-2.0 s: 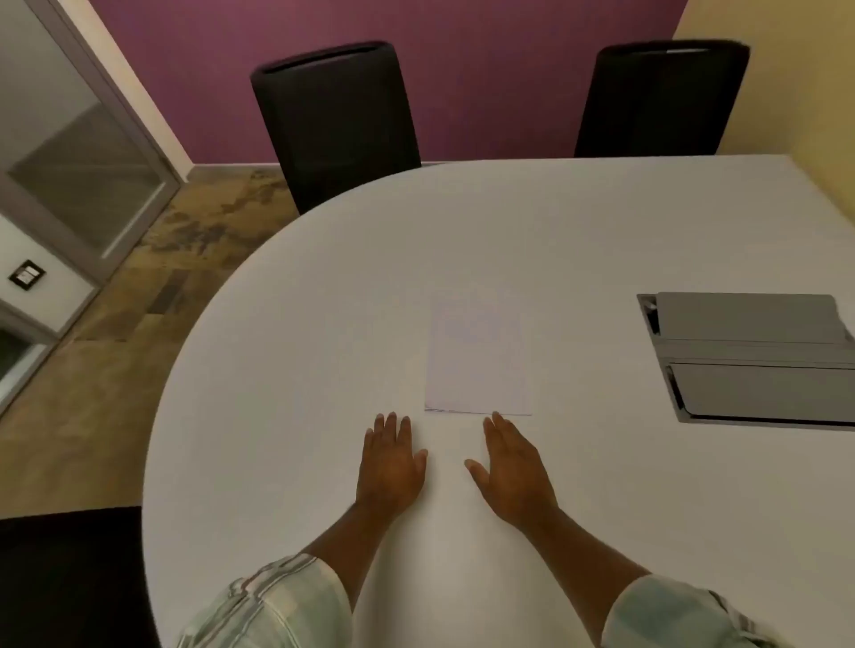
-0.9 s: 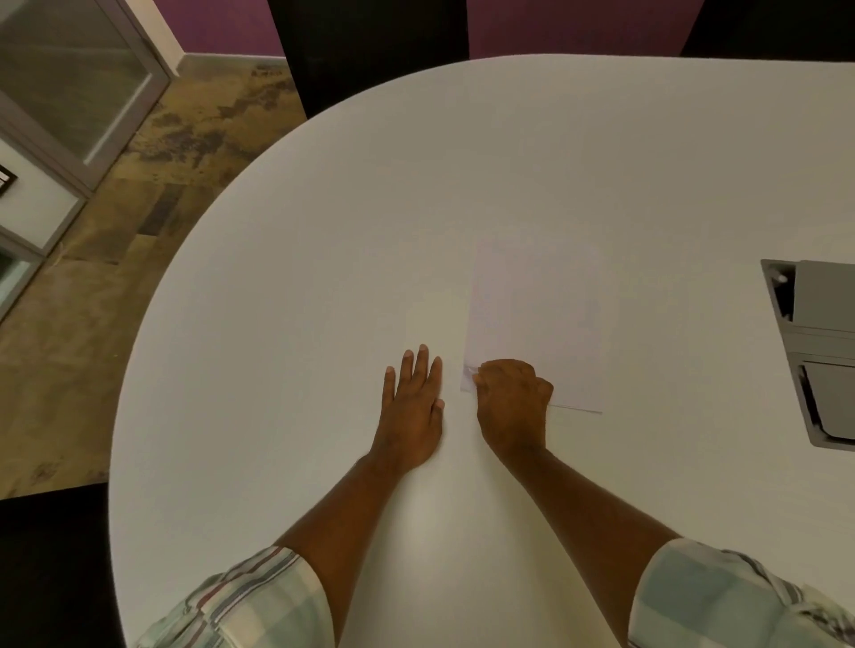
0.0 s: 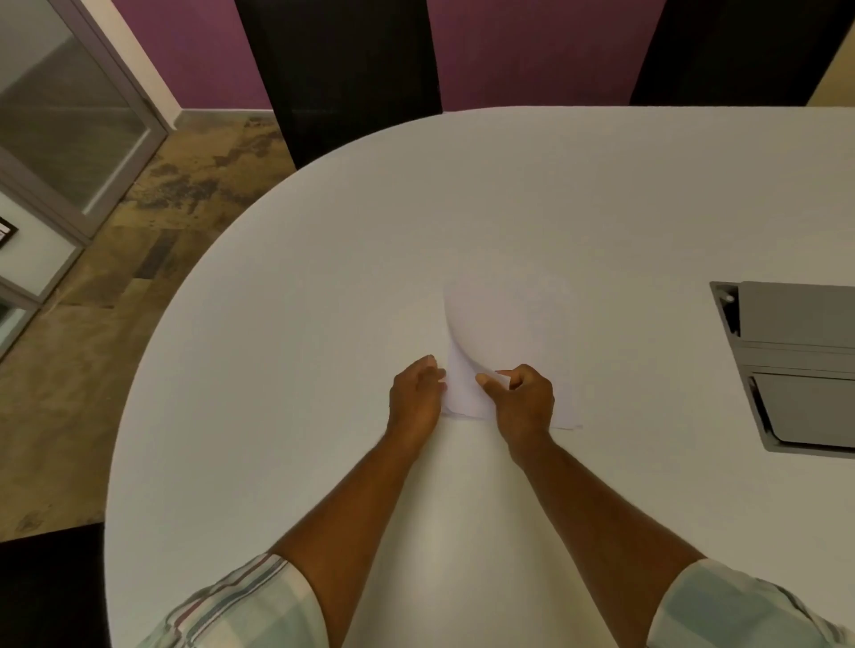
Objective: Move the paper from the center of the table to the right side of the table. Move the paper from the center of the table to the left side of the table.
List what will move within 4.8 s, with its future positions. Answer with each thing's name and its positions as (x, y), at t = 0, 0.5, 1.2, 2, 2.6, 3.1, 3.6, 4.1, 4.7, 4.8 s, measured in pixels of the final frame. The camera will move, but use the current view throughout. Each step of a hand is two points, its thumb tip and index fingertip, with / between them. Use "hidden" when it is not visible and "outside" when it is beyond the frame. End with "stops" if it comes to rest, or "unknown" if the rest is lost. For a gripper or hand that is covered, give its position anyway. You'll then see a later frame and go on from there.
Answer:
white paper sheet: (510, 341) (543, 404) (762, 512) outside outside outside stops
left hand: (428, 364)/(436, 361) (516, 394)/(528, 385) (780, 536)/(786, 527) outside outside outside outside (610, 645)/(556, 522) (434, 470)/(408, 406) (432, 467)/(406, 395)
right hand: (479, 378)/(505, 394) (532, 497)/(550, 481) outside outside outside outside outside (658, 628)/(681, 582) (461, 461)/(486, 416) (454, 439)/(476, 394)

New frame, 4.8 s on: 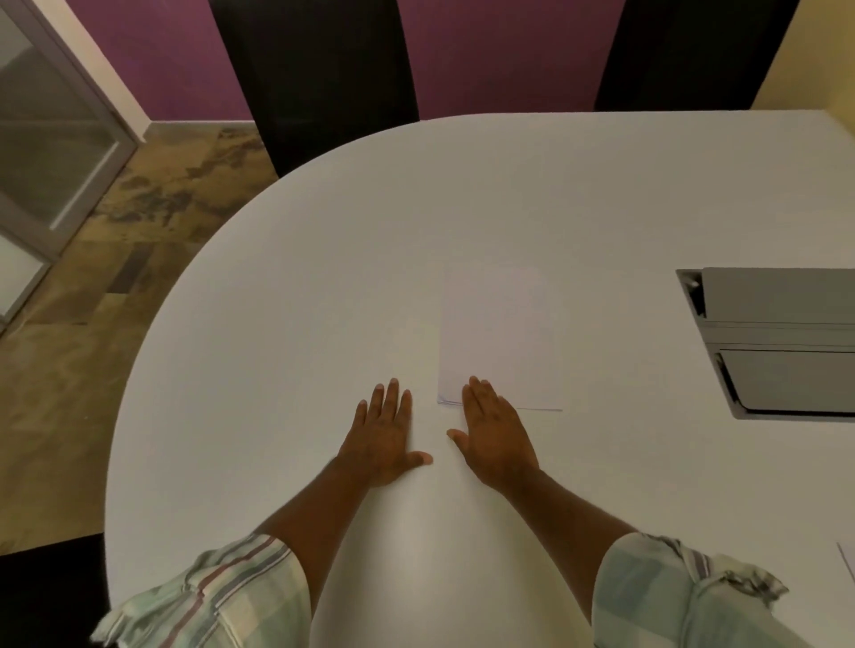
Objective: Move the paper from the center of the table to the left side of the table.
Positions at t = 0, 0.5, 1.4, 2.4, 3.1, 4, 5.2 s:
white paper sheet: (498, 334) (498, 334) (497, 341) (456, 569) (374, 518) (348, 503) (352, 454)
left hand: (432, 453)/(403, 386) (435, 457)/(404, 370) (436, 409)/(410, 386) (390, 601)/(411, 563) (258, 596)/(228, 537) (292, 638)/(260, 585) outside
right hand: (452, 425)/(470, 381) (463, 405)/(457, 389) (486, 361)/(490, 393) (550, 486)/(573, 431) (464, 542)/(456, 539) (403, 541)/(418, 497) outside

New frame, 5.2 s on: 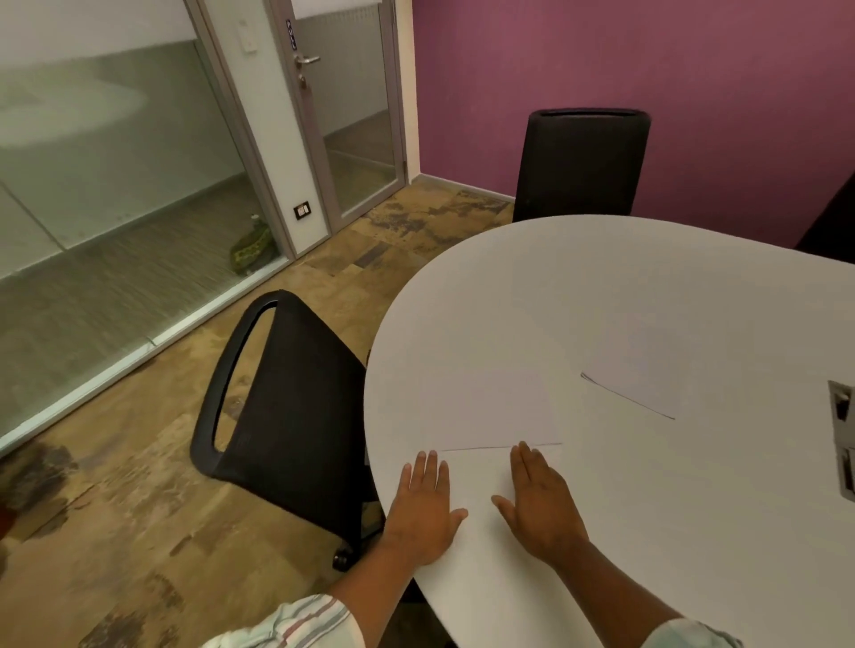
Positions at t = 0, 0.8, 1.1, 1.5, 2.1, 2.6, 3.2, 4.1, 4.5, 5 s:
left hand: (464, 505)/(442, 457) outside/(285, 597) outside/(174, 608) (82, 594)/(46, 552) (28, 455)/(15, 430) (98, 321)/(78, 301) (181, 234)/(179, 217) (340, 163)/(344, 158) (391, 147)/(393, 140) (451, 121)/(455, 114)
right hand: (495, 486)/(520, 447) outside/(354, 591) outside/(238, 587) (100, 593)/(122, 517) (65, 443)/(93, 395) (124, 317)/(151, 289) (199, 229)/(225, 213) (349, 164)/(373, 160) (398, 149)/(420, 144) (457, 122)/(478, 119)

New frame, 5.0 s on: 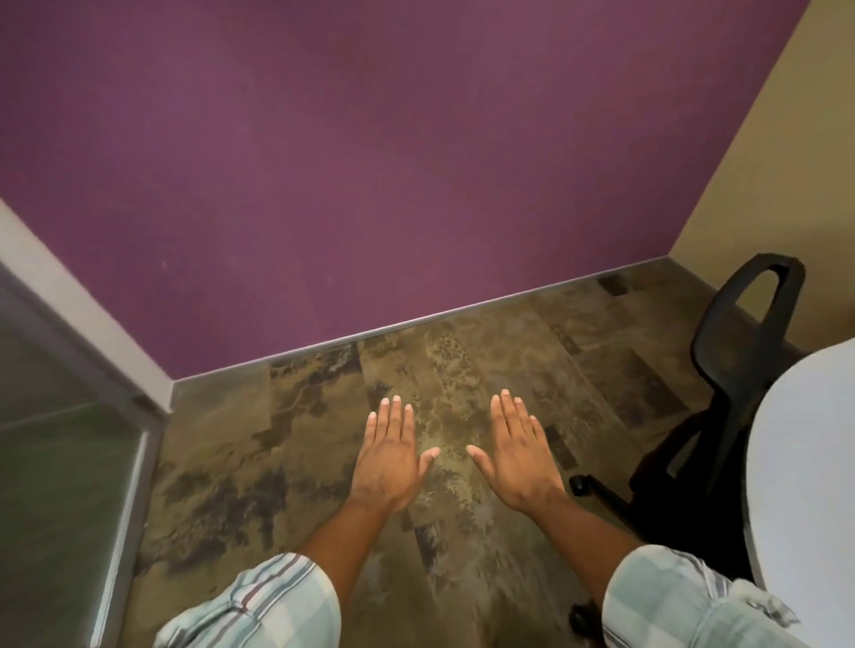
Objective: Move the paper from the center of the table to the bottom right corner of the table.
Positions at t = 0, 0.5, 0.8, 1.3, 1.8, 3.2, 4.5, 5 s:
left hand: (436, 443)/(403, 402) (475, 305)/(453, 283) (516, 248)/(497, 231) (599, 200)/(588, 194) (690, 190)/(695, 179) outside outside outside
right hand: (471, 444)/(500, 400) (504, 310)/(530, 287) (535, 255)/(560, 238) (618, 209)/(649, 201) (710, 197)/(749, 198) outside outside outside

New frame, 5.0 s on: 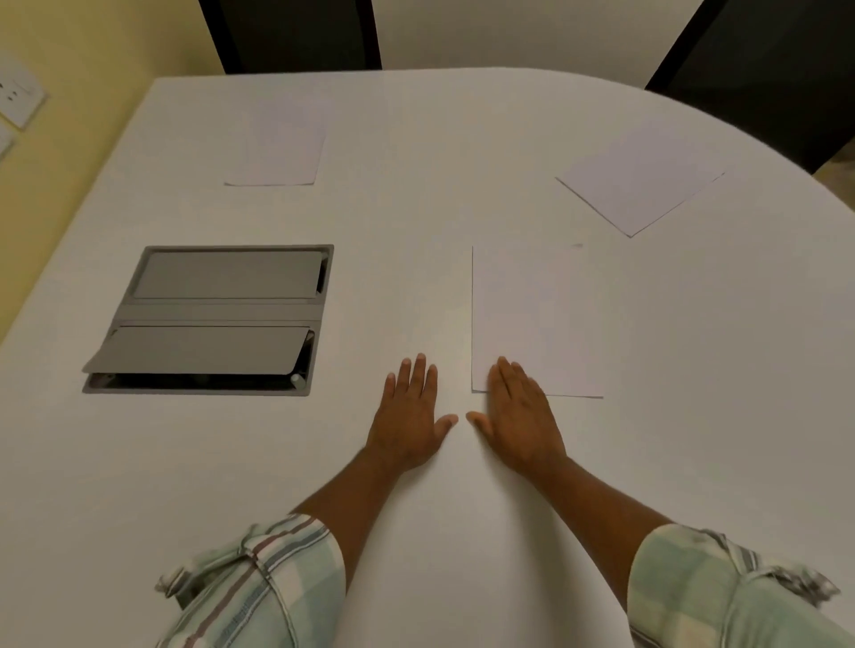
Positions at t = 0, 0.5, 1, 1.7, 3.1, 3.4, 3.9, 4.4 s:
white paper sheet: (532, 317) (528, 311) (524, 306) (516, 346) (733, 615) (704, 596) (700, 589) (699, 555)
left hand: (453, 412)/(429, 365) (454, 403)/(429, 359) (454, 403)/(429, 357) (500, 337)/(514, 353) outside/(688, 599) outside/(670, 640) outside/(668, 637) outside/(656, 623)
right hand: (473, 412)/(499, 370) (488, 382)/(491, 380) (478, 370)/(498, 378) (553, 429)/(557, 441) outside outside outside outside

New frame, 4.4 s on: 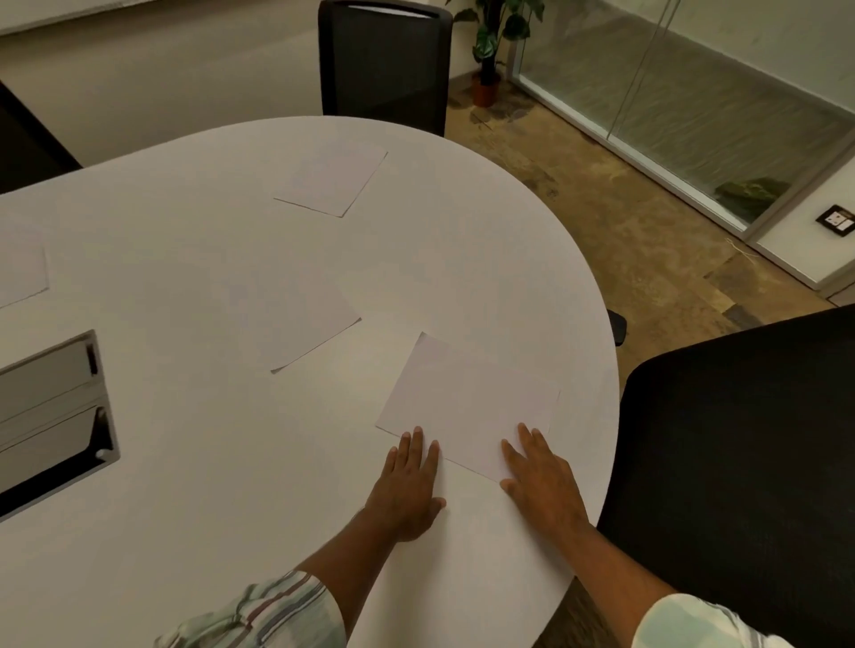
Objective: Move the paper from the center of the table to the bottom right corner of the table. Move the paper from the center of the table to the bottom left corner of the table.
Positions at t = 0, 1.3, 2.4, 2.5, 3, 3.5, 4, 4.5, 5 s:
white paper sheet: (289, 314) (289, 314) (251, 359) (247, 377) (216, 502) outside outside outside outside
left hand: (442, 496)/(431, 437) (265, 418)/(222, 385) (209, 394)/(229, 402) (216, 410)/(230, 416) (158, 549)/(166, 523) outside outside outside outside
right hand: (505, 479)/(509, 438) (271, 383)/(281, 341) (274, 402)/(280, 410) (271, 429)/(279, 435) (246, 468)/(259, 435) (208, 604)/(218, 604) outside outside outside

